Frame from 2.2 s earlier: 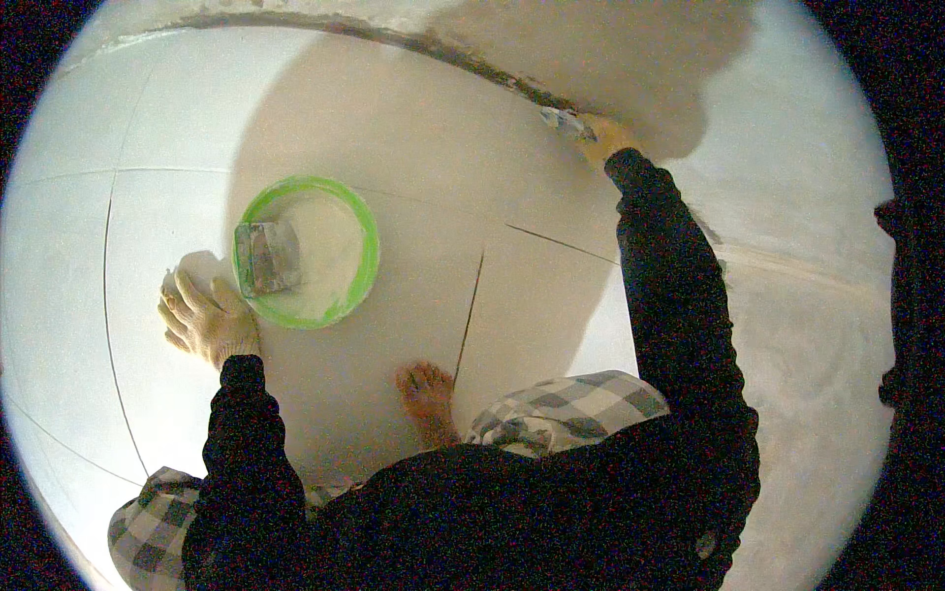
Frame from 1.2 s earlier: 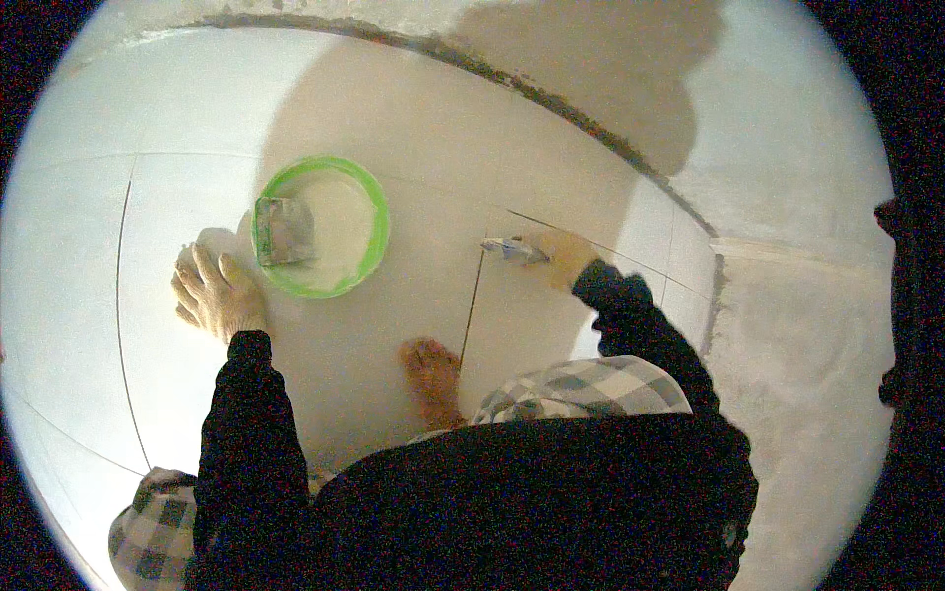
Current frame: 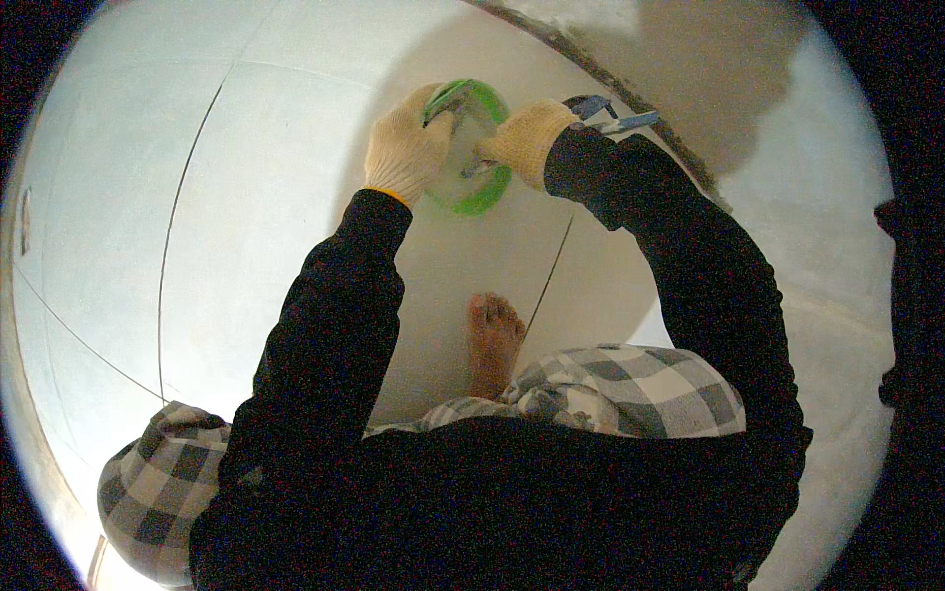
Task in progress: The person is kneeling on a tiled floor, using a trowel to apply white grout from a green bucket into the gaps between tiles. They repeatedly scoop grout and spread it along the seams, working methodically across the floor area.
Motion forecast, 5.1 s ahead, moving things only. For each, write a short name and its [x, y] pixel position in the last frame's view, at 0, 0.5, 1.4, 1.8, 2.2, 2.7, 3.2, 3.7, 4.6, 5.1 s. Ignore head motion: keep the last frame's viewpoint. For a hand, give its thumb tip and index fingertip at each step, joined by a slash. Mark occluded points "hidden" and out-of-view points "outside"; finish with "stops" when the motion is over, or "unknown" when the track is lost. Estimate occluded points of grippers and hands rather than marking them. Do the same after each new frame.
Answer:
green grout bowl with scraper: [464, 148] [494, 128] [488, 81] stops
blue flip-flop sandal: [583, 124] [563, 184] [747, 261] [683, 195] [686, 202] [743, 216] [667, 197] [660, 187] [667, 117] [614, 149]
left hand: [448, 115]/[443, 91] [479, 104]/[473, 74] [513, 88]/[474, 79] unknown
right hand: [515, 153]/[487, 149] [550, 194]/[516, 173] [762, 224]/[745, 213] [686, 164]/[667, 155] [689, 160]/[665, 154] [741, 187]/[721, 174] [661, 173]/[650, 156] [645, 167]/[639, 138] [636, 137]/[608, 138] [629, 168]/[620, 152]

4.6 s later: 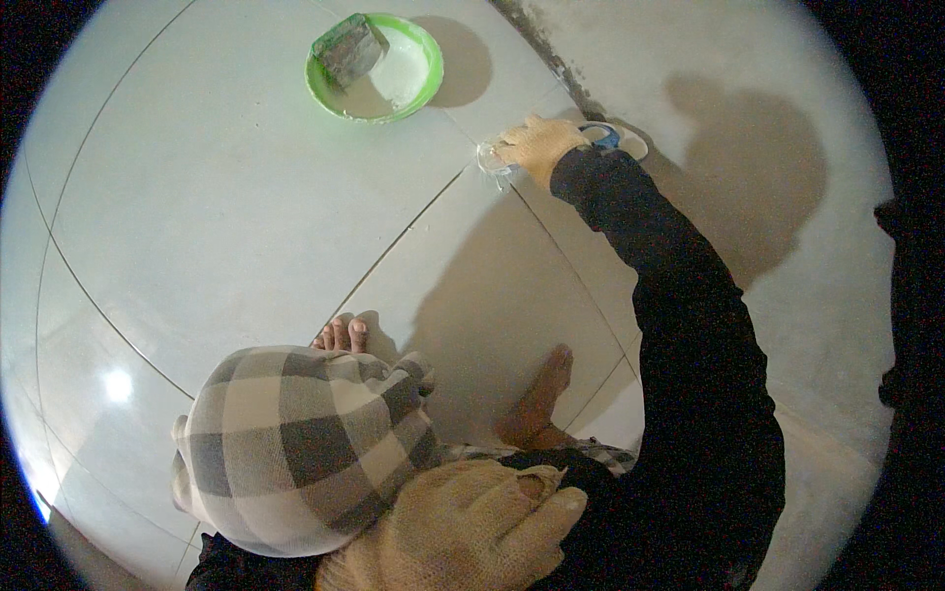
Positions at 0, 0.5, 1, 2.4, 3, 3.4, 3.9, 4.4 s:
blue flip-flop sandal: [579, 142] [504, 167] [558, 117] [538, 118] [536, 161] [549, 211] [536, 222] [494, 227]
left hand: [539, 541]/[577, 495] [533, 547]/[570, 499] [531, 550]/[564, 507] [510, 549]/[545, 508] [502, 565]/[546, 528] [506, 547]/[544, 503] [108, 271]/[135, 113] [355, 22]/[336, 36]
right hand: [532, 157]/[498, 153] [515, 191]/[514, 173] [508, 143]/[477, 133] [476, 141]/[449, 135] [541, 166]/[511, 144] [534, 192]/[528, 170] [536, 198]/[533, 185] [513, 200]/[498, 185]

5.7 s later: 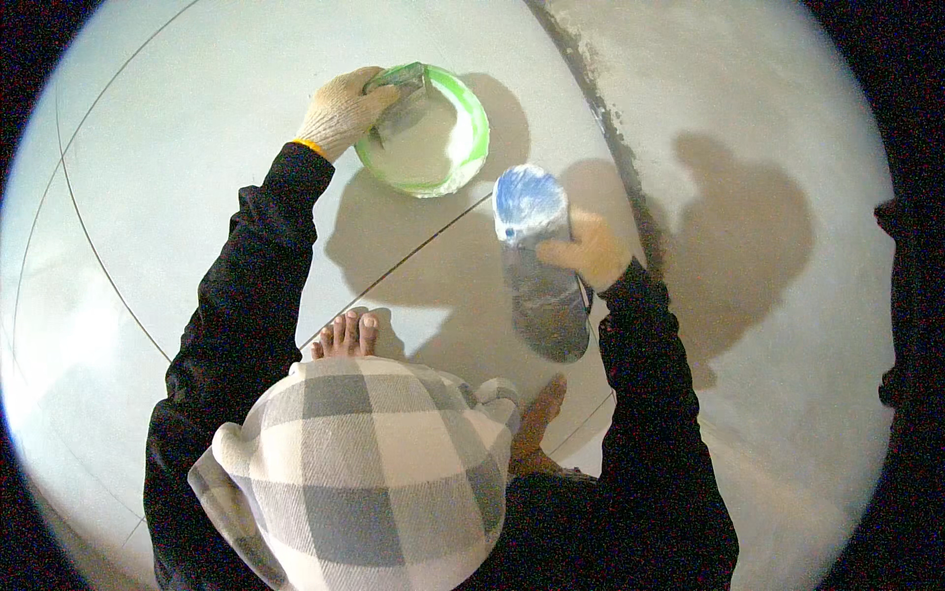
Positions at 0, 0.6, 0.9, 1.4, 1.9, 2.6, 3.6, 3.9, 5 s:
green grout bowl with scraper: [422, 130] [414, 129] [421, 130] [439, 130] [440, 129] [432, 94] stops
blue flip-flop sandal: [540, 263] [515, 231] [538, 162] [512, 166] [509, 199] [596, 277] [431, 209] [397, 162] [594, 276]
left hand: [394, 89]/[384, 80] [387, 90]/[377, 76] [403, 83]/[401, 70] [444, 83]/[439, 63] [449, 86]/[444, 65] [308, 199]/[301, 171] [302, 100]/[348, 115] [373, 334]/[371, 314] [397, 393]/[389, 365]
right hand: [533, 253]/[522, 221] [508, 213]/[515, 196] [542, 180]/[534, 145] [513, 167]/[489, 146] [485, 194]/[473, 169] [585, 257]/[592, 237] [450, 216]/[423, 192] [424, 185]/[410, 156] [586, 260]/[593, 244]

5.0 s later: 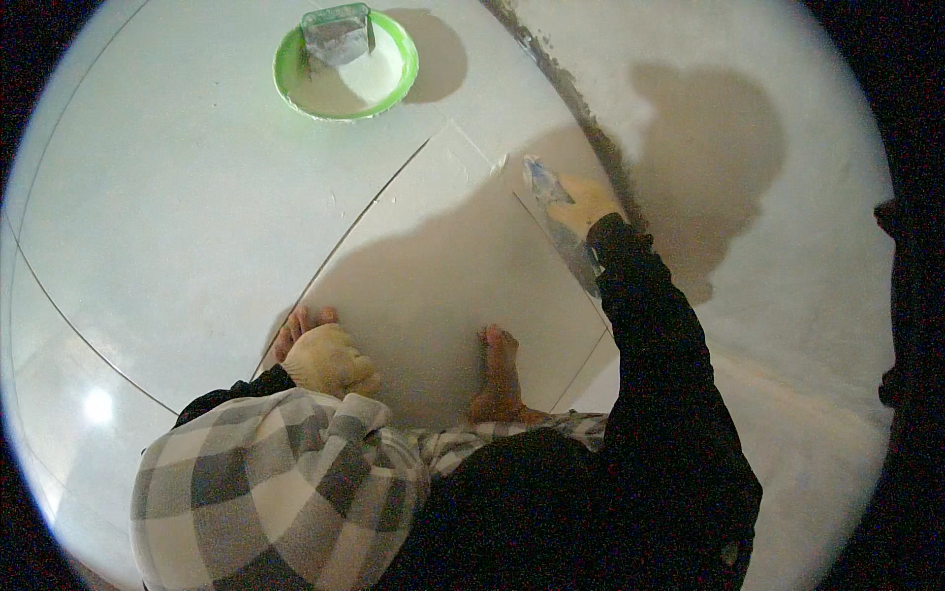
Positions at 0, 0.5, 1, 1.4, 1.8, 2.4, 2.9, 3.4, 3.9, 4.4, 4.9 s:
blue flip-flop sandal: [561, 219] [556, 226] [509, 109] [495, 94] [552, 119] [557, 208] [538, 183] [529, 239] [432, 118] [541, 215] [435, 133]
left hand: [380, 389]/[365, 361] [371, 373]/[357, 344] [323, 356]/[313, 320] [348, 363]/[324, 315] [349, 366]/[301, 349] [352, 358]/[306, 343] stops
right hand: [549, 204]/[554, 184] [578, 244]/[555, 218] [538, 120]/[505, 97] [512, 101]/[488, 77] [514, 142]/[485, 141] [539, 188]/[533, 161] [531, 187]/[531, 167] [552, 239]/[531, 229] [454, 106]/[423, 103] [556, 204]/[531, 202] [454, 129]/[436, 126]

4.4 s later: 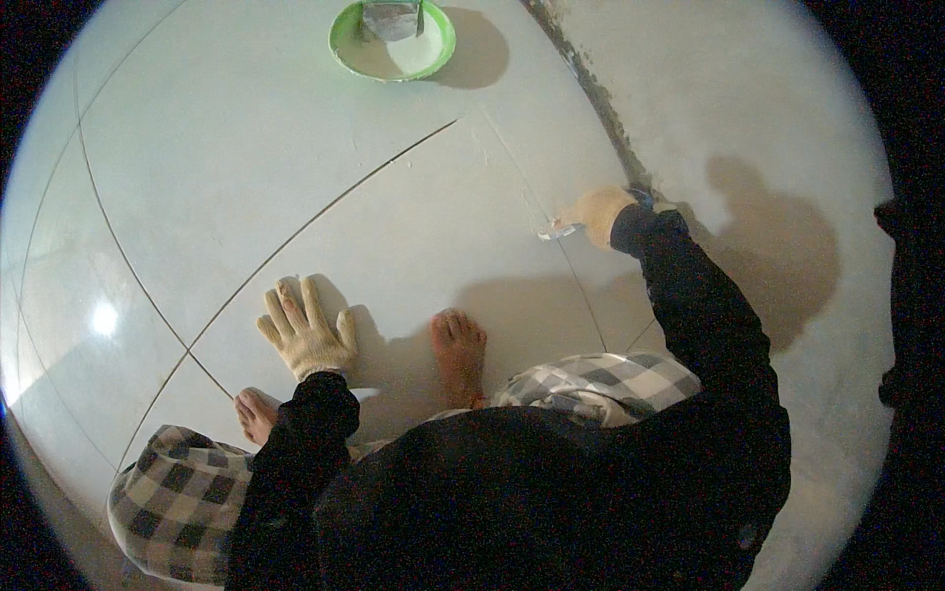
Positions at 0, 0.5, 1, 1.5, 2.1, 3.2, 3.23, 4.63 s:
blue flip-flop sandal: [567, 229] [479, 127] [604, 262] [540, 232] [489, 101] [495, 158] [501, 170] [566, 322]
right hand: [584, 220]/[560, 215] [497, 125]/[482, 122] [586, 243]/[583, 221] [551, 244]/[556, 231] [519, 100]/[495, 91] [498, 155]/[484, 143] [504, 167]/[492, 157] [591, 291]/[554, 280]

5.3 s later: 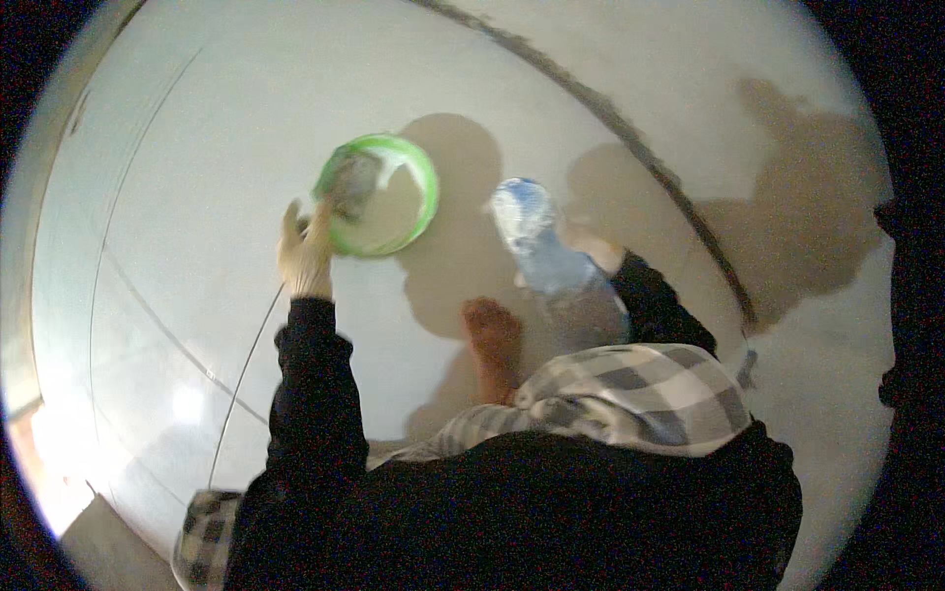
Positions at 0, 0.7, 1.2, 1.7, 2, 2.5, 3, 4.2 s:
green grout bowl with scraper: [376, 195] [471, 210] [505, 193] [502, 181] [423, 164] stops
blue flip-flop sandal: [554, 266] [544, 210] [536, 212] [642, 244] [705, 263] [642, 217] [646, 196] [678, 251]
left hand: [322, 206]/[301, 205] [443, 181]/[427, 157] [476, 152]/[469, 134] [464, 143]/[449, 123] [362, 148]/[351, 143] [337, 232]/[309, 217] [341, 229]/[311, 214] [344, 226]/[311, 209]
right hand: [560, 234]/[520, 237] [566, 215]/[542, 200] [579, 206]/[554, 194] [616, 229]/[617, 213] [685, 239]/[674, 221] [657, 243]/[652, 215] [673, 214]/[643, 195] [690, 265]/[674, 243]

